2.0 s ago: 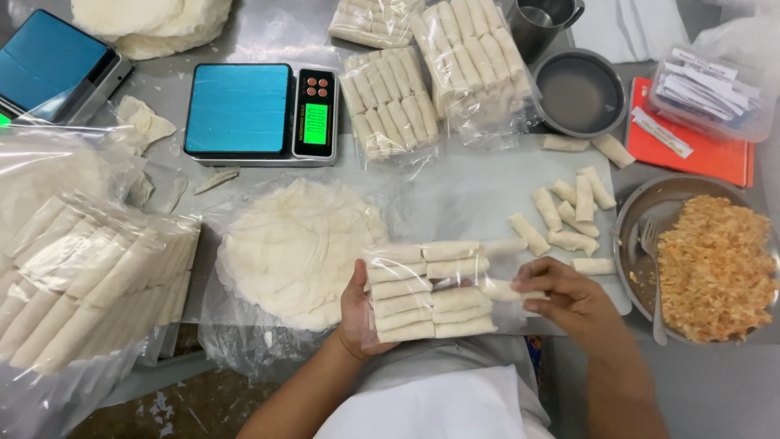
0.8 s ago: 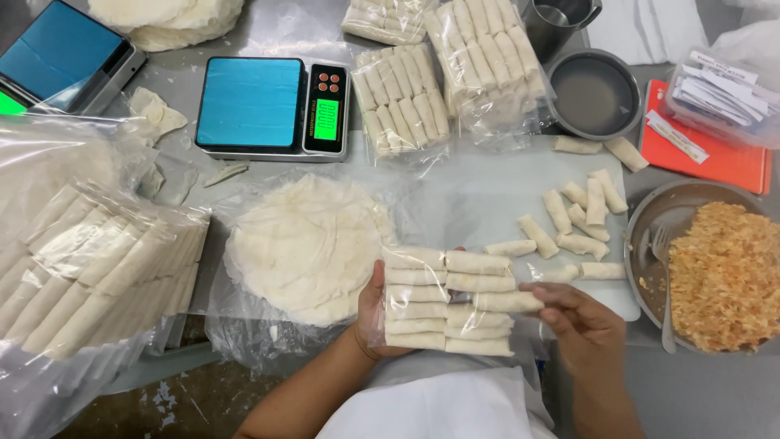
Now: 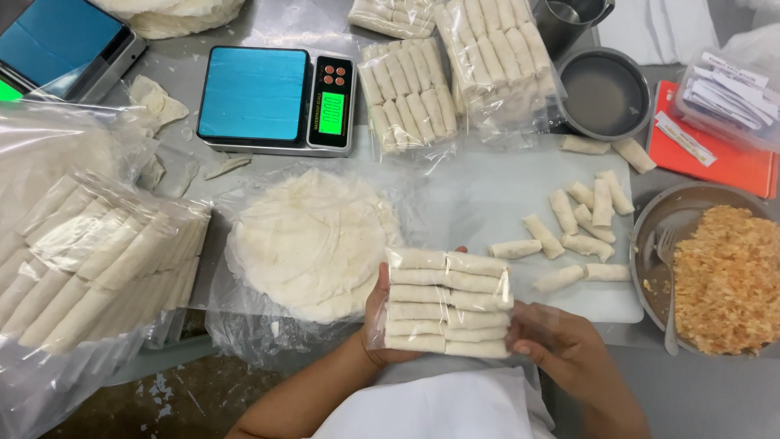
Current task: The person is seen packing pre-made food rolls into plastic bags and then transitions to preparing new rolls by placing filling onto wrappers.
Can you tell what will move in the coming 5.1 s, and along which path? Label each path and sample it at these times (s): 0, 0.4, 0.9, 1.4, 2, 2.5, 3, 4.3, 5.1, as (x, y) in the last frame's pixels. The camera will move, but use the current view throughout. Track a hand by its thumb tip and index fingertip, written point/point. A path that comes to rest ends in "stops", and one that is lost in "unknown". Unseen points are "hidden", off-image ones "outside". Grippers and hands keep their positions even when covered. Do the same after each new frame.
clear bag of spring rolls: (447, 304) (343, 211) (261, 98) (261, 98) (229, 91) (227, 93) (276, 124) (402, 99) (402, 99)
bunch of spring rolls: hidden hidden hidden hidden hidden hidden hidden (573, 262) (508, 271)
left hand: (382, 265)/(462, 255) (264, 208)/(323, 184) (173, 74)/(125, 57) (200, 55)/(183, 34) (239, 124)/(249, 102) (314, 110)/(277, 79) (209, 65)/(219, 69) (537, 235)/(538, 216) (523, 274)/(522, 242)
right hand: (520, 346)/(511, 305) (556, 310)/(560, 266) (515, 309)/(513, 296) (498, 300)/(499, 294) (509, 297)/(505, 291) (510, 291)/(513, 281) (513, 293)/(512, 274) (588, 274)/(584, 254) (524, 290)/(531, 266)

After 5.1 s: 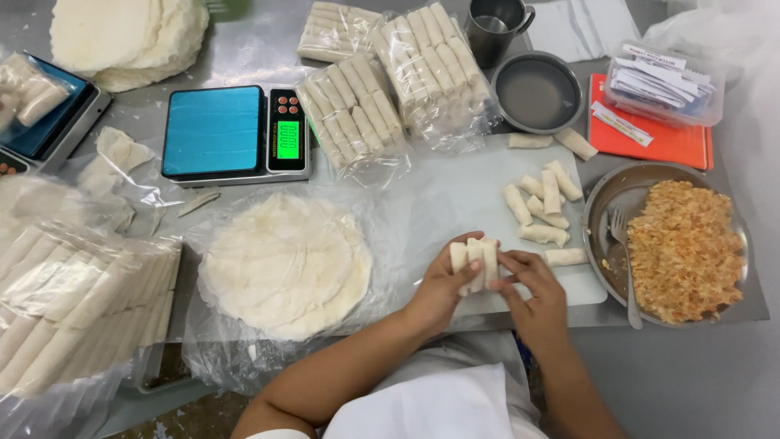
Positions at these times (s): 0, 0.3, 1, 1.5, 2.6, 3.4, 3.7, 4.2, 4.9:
clear plastic bag for rolls: hidden hidden hidden (429, 235) (448, 258) (472, 248) (460, 260) (521, 280) (490, 314)
bunch of spring rolls: (475, 262) (459, 273) (460, 271) (472, 272) (524, 316) (505, 287) (481, 274) (509, 241) (461, 298)
left hand: (487, 262)/(484, 232) (478, 265)/(476, 247) (475, 260)/(474, 243) (479, 267)/(475, 244) (441, 318)/(464, 303) (472, 323)/(507, 286) (479, 323)/(530, 286) (503, 369)/(559, 362) (443, 286)/(459, 265)
right hand: (493, 279)/(497, 254) (561, 260)/(556, 255) (537, 246)/(543, 224) (492, 282)/(512, 259) (524, 347)/(543, 280) (503, 310)/(526, 264) (501, 309)/(506, 258) (489, 267)/(542, 220) (499, 324)/(492, 269)

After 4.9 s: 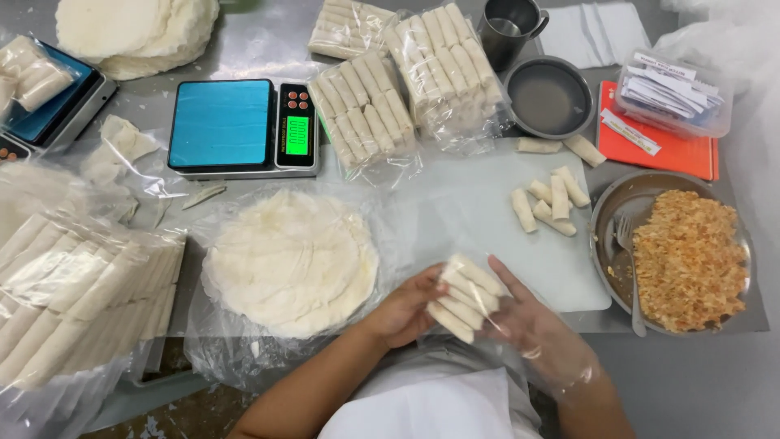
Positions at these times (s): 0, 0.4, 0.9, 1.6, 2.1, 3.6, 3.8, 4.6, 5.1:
clear plastic bag for rolls: (494, 315) (408, 271) (433, 271) (467, 309) (477, 313) (491, 238) (496, 243) (493, 229) (493, 229)
bunch of spring rolls: (466, 298) (365, 264) (402, 269) (439, 302) (453, 314) (482, 214) (484, 211) stops
single spring roll: (524, 210) (523, 206) (521, 274) (487, 281) (467, 273) hidden hidden hidden hidden
bunch of spring rolls: hidden hidden (558, 195) (558, 195) (558, 195) (558, 195) (553, 188) (476, 231) (463, 248)
left hand: (447, 285)/(463, 264) (334, 247)/(359, 217) (365, 242)/(398, 223) (407, 265)/(454, 257) (433, 262)/(473, 264) (460, 249)/(459, 240) (489, 254)/(504, 213) (468, 218)/(482, 195) (473, 240)/(473, 221)
right hand: (504, 325)/(498, 270) (536, 223)/(535, 207) (518, 286)/(527, 260) (501, 307)/(502, 276) (494, 306)/(497, 277) (560, 265)/(553, 268) (544, 191)/(576, 173) (476, 244)/(471, 218) (532, 199)/(535, 187)

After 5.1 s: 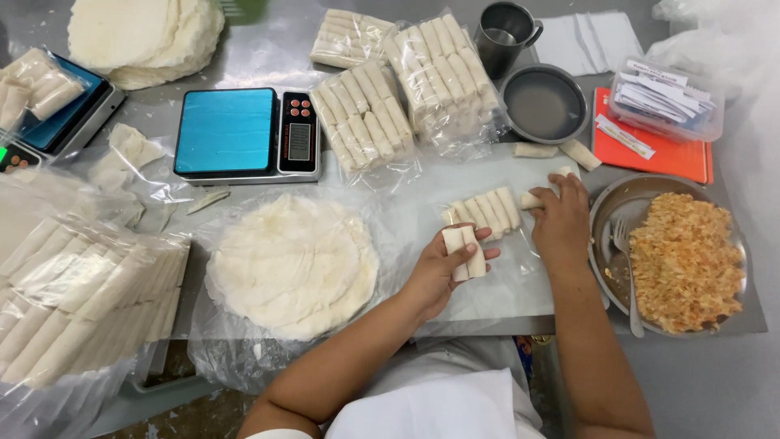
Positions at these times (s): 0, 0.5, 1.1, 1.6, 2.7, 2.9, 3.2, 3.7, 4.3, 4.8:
bunch of spring rolls: (464, 251) (470, 249) (449, 243) (456, 247) (463, 250) (444, 247) (436, 247) (455, 252) (515, 258) (530, 354)
left hand: (474, 244)/(474, 225) (475, 245)/(478, 224) (471, 248)/(458, 228) (471, 240)/(468, 222) (464, 244)/(462, 221) (450, 242)/(443, 214) (427, 233)/(434, 215) (443, 239)/(444, 220) (484, 290)/(476, 234) (509, 302)/(506, 309)
right hand: (532, 203)/(534, 191) (493, 243)/(483, 230) (500, 237)/(509, 208) (482, 248)/(481, 221) (495, 251)/(503, 226) (462, 265)/(469, 224) (568, 160)/(592, 144) (494, 255)/(502, 233) (499, 289)/(556, 234) (545, 385)/(531, 314)

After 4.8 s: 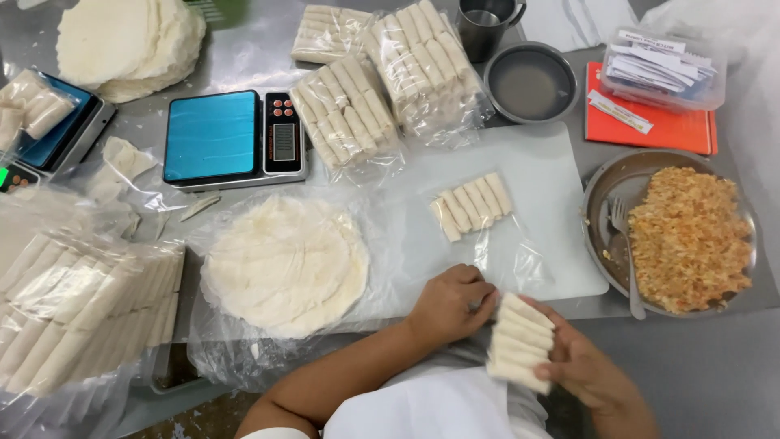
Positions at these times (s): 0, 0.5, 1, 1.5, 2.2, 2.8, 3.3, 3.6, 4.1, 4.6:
clear plastic bag for rolls: (485, 234) (492, 241) (493, 258) (494, 236) (489, 221) (191, 141) (180, 151) (180, 151) (195, 144) (231, 60)
bunch of spring rolls: (472, 206) (479, 214) (480, 233) (485, 212) hidden hidden hidden hidden hidden hidden
bunch of spring rolls: (522, 343) (533, 305) (505, 285) (503, 257) hidden hidden hidden hidden hidden hidden
empty clear plastic bag: hidden hidden (409, 242) (409, 242) (409, 242) (409, 242) (416, 256) (438, 168) (400, 76) (410, 73)
left hand: (494, 292)/(493, 300) (509, 313)/(507, 311) (516, 339)/(518, 331) (510, 319)/(511, 311) (442, 171)/(450, 173) (197, 124)/(205, 126) (154, 154)/(137, 133) (183, 180)/(172, 164) (271, 150)/(225, 121) (152, 5)/(168, 12)
right hand: (535, 373)/(523, 302) (520, 327)/(561, 286) (505, 323)/(534, 270) (516, 308)/(553, 269) (572, 299)/(565, 292) (424, 266)/(438, 262) (435, 258)/(425, 226) (439, 189)/(458, 161) (390, 93)/(377, 92) (385, 98)/(393, 109)

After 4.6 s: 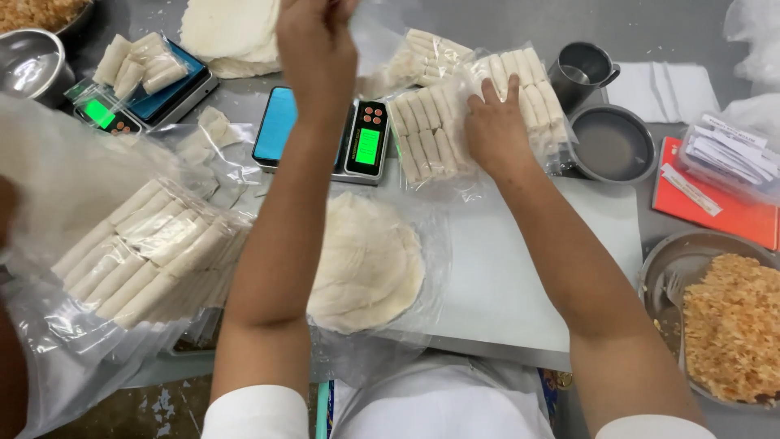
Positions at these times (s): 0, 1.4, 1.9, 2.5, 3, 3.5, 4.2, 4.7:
clear plastic bag for rolls: (372, 63) (438, 116) stops
empty clear plastic bag: (507, 107) (522, 111) stops
thin round wrapper: (351, 261) (394, 308) (508, 279) (559, 257) (535, 281) stops
metal fork: (678, 311) (678, 311) (678, 311) (678, 311) (688, 325) outside (753, 390) (714, 340)
metal plate of orange filling: (724, 318) (724, 318) (724, 318) (724, 318) (724, 318) (724, 318) (740, 306) (754, 291)
left hand: (337, 5)/(348, 12) (403, 268)/(416, 250) (470, 265)/(490, 262) (491, 267)/(518, 264) (504, 297)/(535, 267) (585, 332)/(601, 290) (653, 282)/(630, 259) (570, 285)/(594, 263)
right hand: (480, 125)/(482, 136) (406, 330)/(416, 254) (531, 283)/(534, 278) (612, 290)/(602, 285) (691, 346)/(702, 379) outside (719, 408)/(726, 402) (733, 392)/(716, 350)

